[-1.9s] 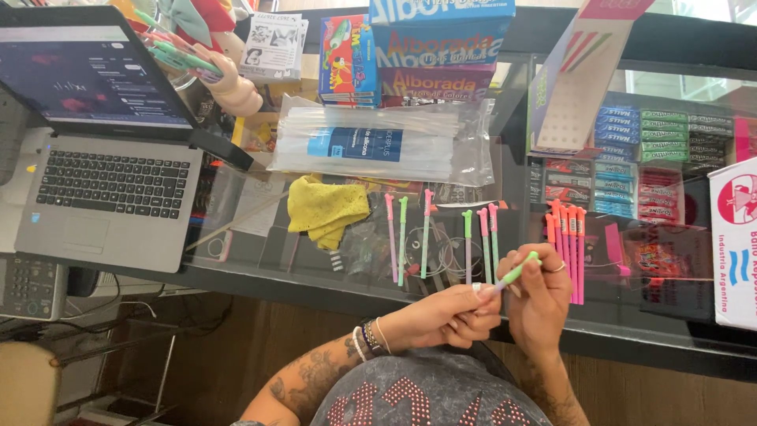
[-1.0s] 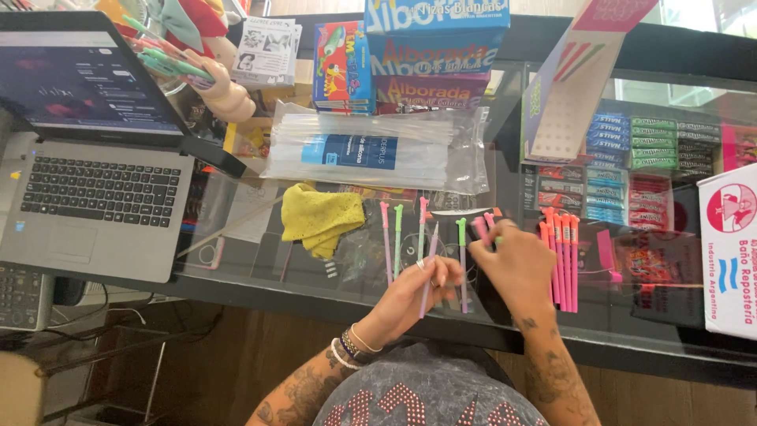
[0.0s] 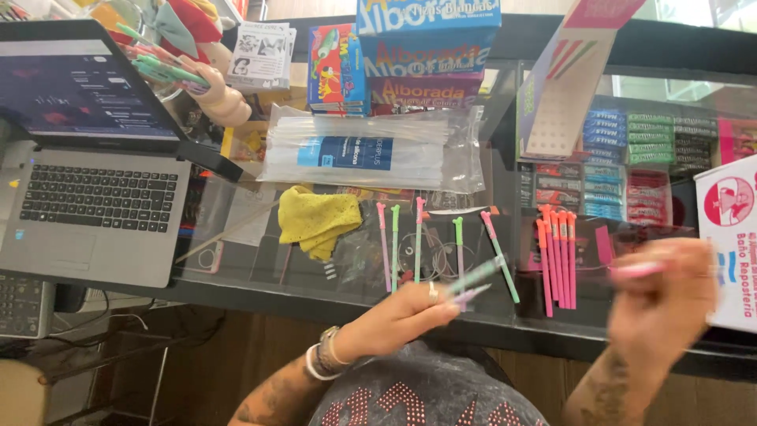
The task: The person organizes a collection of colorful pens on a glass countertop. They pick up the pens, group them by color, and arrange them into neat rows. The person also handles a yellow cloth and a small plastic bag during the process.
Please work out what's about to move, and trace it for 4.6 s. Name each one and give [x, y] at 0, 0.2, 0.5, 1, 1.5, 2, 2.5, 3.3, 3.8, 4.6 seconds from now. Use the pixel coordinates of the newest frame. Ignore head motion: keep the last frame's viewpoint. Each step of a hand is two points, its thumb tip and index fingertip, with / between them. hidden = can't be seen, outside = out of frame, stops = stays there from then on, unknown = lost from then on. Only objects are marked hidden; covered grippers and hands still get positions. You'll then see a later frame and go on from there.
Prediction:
lilac pen with swapped cap: [459, 299] [468, 286] [477, 286] [478, 292] [483, 296] [484, 294] [482, 293] [496, 306] stops
mint pen with swapped cap: [471, 279] [464, 250] [467, 249] [469, 248] [474, 252] [472, 250] [472, 249] [475, 269] stops
green pen cap: hidden hidden hidden hidden hidden hidden hidden [553, 278] [558, 285] [565, 299]
pink pen cap: [636, 271] [551, 272] [538, 270] [514, 286] [519, 289] [515, 287] [512, 287] [529, 305] stops
left hand: [455, 305]/[427, 325] [463, 296]/[456, 307] [464, 293]/[468, 297] [473, 297]/[482, 285] [480, 299]/[487, 289] [478, 298]/[484, 287] [476, 294]/[481, 287] [483, 309]/[487, 299] stops
right hand: [667, 253]/[658, 261] [578, 259]/[567, 262] [561, 254]/[547, 259] [538, 283]/[515, 272] [547, 291]/[522, 267] [540, 288]/[517, 265] [538, 287]/[516, 261] [570, 271]/[556, 244] [576, 278]/[566, 251] [584, 294]/[595, 266]

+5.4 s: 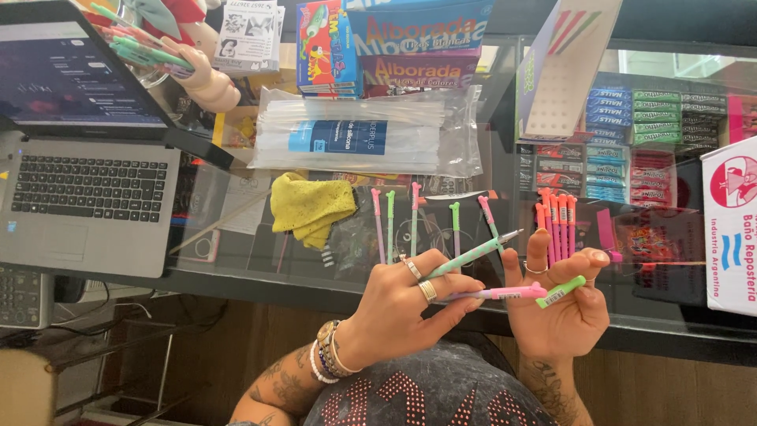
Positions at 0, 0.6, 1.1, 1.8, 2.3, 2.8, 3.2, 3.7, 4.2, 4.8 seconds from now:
lilac pen with swapped cap: [487, 293] [477, 291] [463, 320] [468, 338] [480, 312] [445, 273] [364, 244] [365, 247] [380, 246] [380, 246]
mint pen with swapped cap: [468, 257] [454, 248] [461, 266] [494, 290] [489, 277] [449, 252] [368, 224] [360, 227] [360, 230] [362, 235]
green pen cap: [561, 291] [561, 287] [561, 287] [558, 284] [519, 267] [470, 233] [378, 204] [364, 201] stops
pink pen cap: [519, 292] [508, 287] [494, 327] [494, 349] [511, 311] [467, 257] [420, 235] [373, 213] [381, 213] [381, 213]
mint pen with pink cap: [493, 232] [493, 232] [493, 232] [493, 232] [493, 232] [493, 232] [486, 232] [473, 240] [478, 258] [474, 248]
left hand: [476, 299]/[480, 286] [466, 294]/[469, 283] [454, 319]/[455, 313] [463, 339]/[456, 335] [468, 321]/[459, 330] [432, 283]/[443, 286] [371, 260]/[375, 229] [375, 259]/[373, 223] [377, 262]/[370, 229] [419, 260]/[423, 238]
right hand: [581, 285]/[603, 262] [581, 282]/[609, 265] [581, 282]/[608, 265] [576, 282]/[598, 268] [527, 261]/[505, 259] [516, 243]/[501, 205] [481, 261]/[489, 244] [468, 275]/[473, 252] [464, 277]/[469, 256] [470, 276]/[471, 250]

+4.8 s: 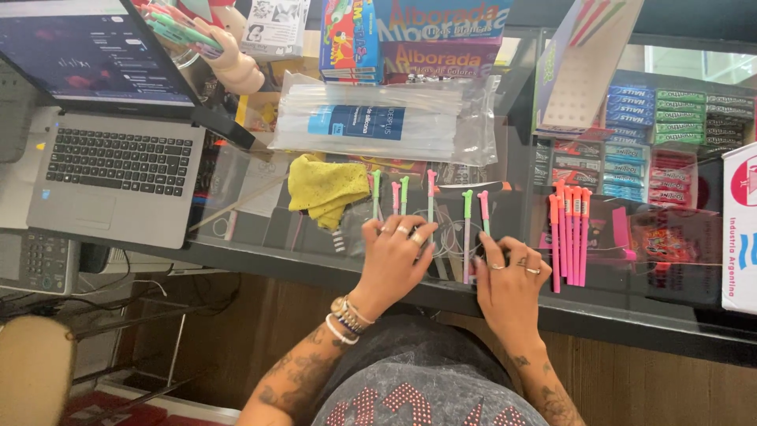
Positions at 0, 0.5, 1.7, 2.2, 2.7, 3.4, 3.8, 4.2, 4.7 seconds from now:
lilac pen with swapped cap: [395, 207] [395, 207] [407, 208] [427, 205] [430, 203] [459, 203] [516, 206] [523, 198] [615, 126]
mint pen with swapped cap: [376, 201] [376, 201] [395, 197] [432, 200] [425, 197] [448, 187] [470, 197] [476, 184] [462, 125]
green pen cap: [376, 182] [376, 182] [392, 181] [437, 187] [433, 187] [454, 174] [479, 180] [485, 166] [467, 103]
pink pen cap: [396, 195] [396, 195] [403, 192] [431, 185] [437, 194] [475, 189] [544, 199] [557, 190] [658, 123]
lilac pen with pink cap: [395, 209] [395, 209] [407, 211] [426, 205] [429, 203] [449, 190] [472, 193] [475, 180] [454, 131]
mint pen with green cap: [403, 201] [403, 201] [416, 212] [439, 212] [437, 204] [462, 178] [486, 183] [489, 169] [462, 129]
mint pen with pink cap: [431, 211] [439, 201] [517, 224] [518, 245] stops
mint pen with pink cap: [486, 225] [501, 240] [527, 228] [529, 245] stops
pink and white cardboard pen display stand: [581, 65] [581, 65] [581, 65] [581, 65] [580, 59] [566, 69] stops
left hand: [430, 243]/[435, 222] [440, 235]/[433, 225] [427, 250]/[417, 213] [427, 248]/[431, 214] [414, 231]/[404, 211] [446, 213]/[462, 218] [477, 219]/[492, 220] [482, 206]/[490, 216] [465, 151]/[477, 162]
right hand: [481, 262]/[483, 237] [488, 270]/[502, 262] [458, 273]/[469, 235] [525, 239]/[549, 201] [562, 120]/[580, 109] [512, 224]/[508, 201] [523, 202]/[523, 199] [551, 189]/[565, 163] [639, 117]/[676, 100]

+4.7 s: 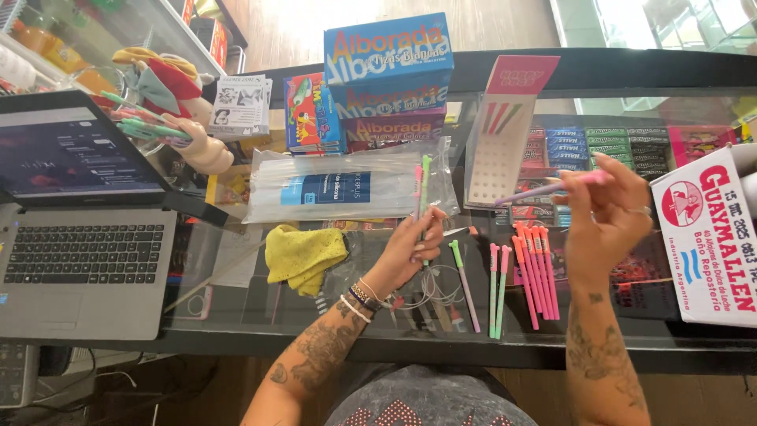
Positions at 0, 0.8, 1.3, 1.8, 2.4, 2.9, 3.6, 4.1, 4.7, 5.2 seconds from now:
lilac pen with swapped cap: [551, 188] [492, 177] [484, 179] stops
mint pen with swapped cap: [423, 195] [423, 198] [425, 199] [427, 200] [415, 199] [408, 196] [405, 197] [410, 198] stops
green pen cap: [426, 168] [426, 170] [427, 171] [429, 172] [413, 170] [405, 167] [401, 168] [406, 169] stops
pink pen cap: [585, 179] [505, 162] [492, 167] stops
lilac pen with pink cap: [418, 201] [416, 210] [419, 211] [420, 213] [408, 206] [405, 209] [402, 211] [406, 212] stops
lilac pen with green cap: [465, 286] [465, 286] [465, 286] [465, 286] [465, 286] [456, 286] [513, 179] [512, 177] [506, 172] [492, 177]
left hand: [430, 212]/[443, 221] [425, 209]/[443, 214] [426, 210]/[447, 213] [428, 212]/[450, 213] [423, 209]/[442, 211] [417, 207]/[438, 205] [414, 207]/[433, 206] [419, 209]/[438, 206] stops
right hand: [570, 176]/[594, 161] [487, 164]/[506, 146] [483, 172]/[487, 150] [482, 174]/[488, 147] [523, 236]/[534, 218] [451, 278]/[457, 255] [523, 176]/[521, 169] [520, 173]/[522, 162] [515, 168]/[514, 160] [490, 180]/[498, 179]

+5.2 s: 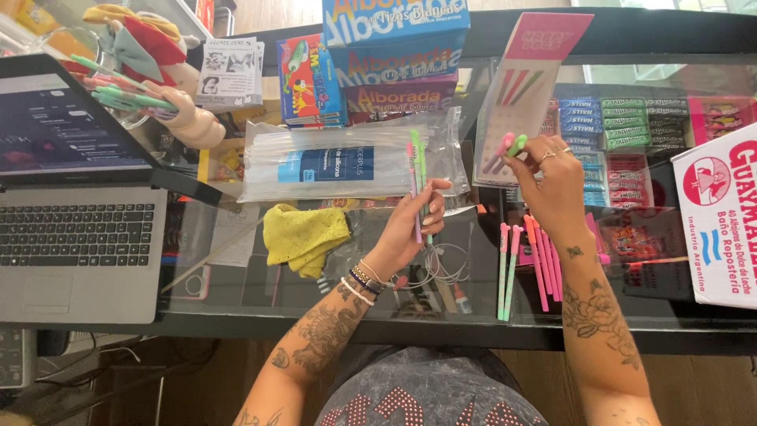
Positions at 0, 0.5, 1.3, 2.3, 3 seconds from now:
mint pen with pink cap: [502, 271] [502, 271] [502, 271] [540, 154] [521, 155]
mint pen with pink cap: [511, 272] [511, 272] [505, 292] [518, 278] [518, 278]
right hand: [504, 156]/[513, 156] [499, 171]/[503, 165] [491, 250]/[511, 251] [540, 144]/[553, 147] [510, 170]/[517, 161]

